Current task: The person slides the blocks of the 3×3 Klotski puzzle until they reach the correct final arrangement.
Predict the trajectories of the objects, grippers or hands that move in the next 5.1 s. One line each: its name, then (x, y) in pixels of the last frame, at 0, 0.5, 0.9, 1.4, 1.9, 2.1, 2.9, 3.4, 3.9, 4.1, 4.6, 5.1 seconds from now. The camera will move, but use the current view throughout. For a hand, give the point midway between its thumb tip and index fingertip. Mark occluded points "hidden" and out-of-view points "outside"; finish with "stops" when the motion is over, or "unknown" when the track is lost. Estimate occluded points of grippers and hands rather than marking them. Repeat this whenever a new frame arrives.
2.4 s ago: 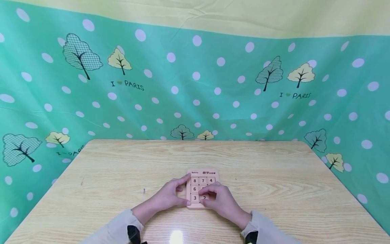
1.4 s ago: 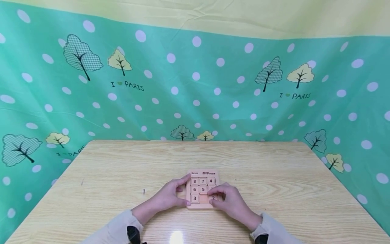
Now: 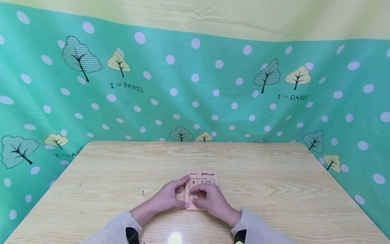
wooden tile numbered 3: (194, 199) (193, 200) (194, 200) (193, 199) (193, 199) (194, 199) (203, 199) stops
right hand: (189, 199) (188, 200) (187, 201) (187, 201) (186, 201) (187, 201) (196, 201) (197, 198) (195, 192) (195, 192) (195, 193) (195, 196)

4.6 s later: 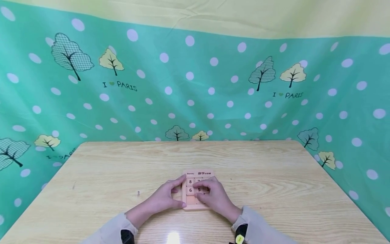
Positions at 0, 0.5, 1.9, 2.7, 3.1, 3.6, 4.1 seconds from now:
wooden tile numbered 6: (190, 190) (191, 195) (190, 200) stops
right hand: (191, 193) (191, 196) (192, 185) (192, 184) (191, 186) stops

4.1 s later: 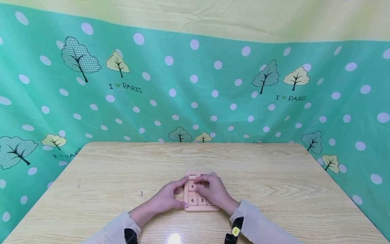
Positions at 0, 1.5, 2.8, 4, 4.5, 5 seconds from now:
wooden tile numbered 7: hidden (201, 183) (192, 183) stops
right hand: (192, 187) (204, 184) (194, 184) (211, 186) (210, 185) (204, 185)

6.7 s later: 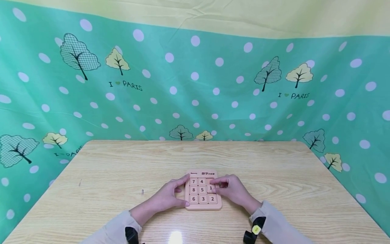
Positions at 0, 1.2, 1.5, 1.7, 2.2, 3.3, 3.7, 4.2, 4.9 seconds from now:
right hand: (209, 188) (210, 189) (210, 198) (211, 200) (209, 196) (201, 198) (197, 201) stops

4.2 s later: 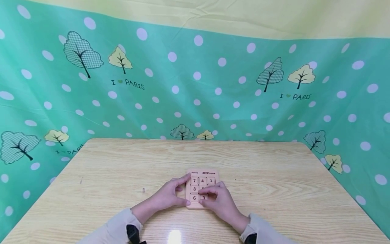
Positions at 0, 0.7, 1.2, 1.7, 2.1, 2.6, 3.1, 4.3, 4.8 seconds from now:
wooden tile numbered 3: (204, 198) (204, 198) (210, 198) stops
wooden tile numbered 6: (194, 198) (194, 198) (194, 198) (194, 198) (194, 198) (194, 198) (195, 198) (204, 199) (204, 199)
right hand: (197, 200) (197, 201) (203, 201) (205, 200) (196, 199) (189, 200) (188, 200) (198, 201) (197, 194)

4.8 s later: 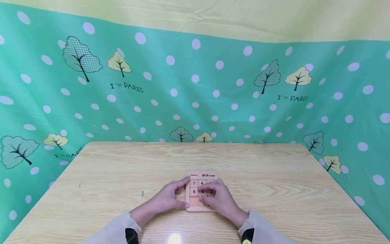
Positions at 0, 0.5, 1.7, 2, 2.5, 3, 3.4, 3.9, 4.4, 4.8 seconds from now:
wooden tile numbered 8: (194, 192) (194, 192) (193, 201) stops
wooden tile numbered 7: (194, 183) (194, 183) (194, 183) (194, 183) (194, 183) (194, 183) (194, 184) (194, 185) (193, 190) (194, 192)
right hand: (196, 196) (195, 194) (194, 200) (194, 196) (196, 187) (196, 184) (195, 184) (194, 186) (194, 191) (194, 194)

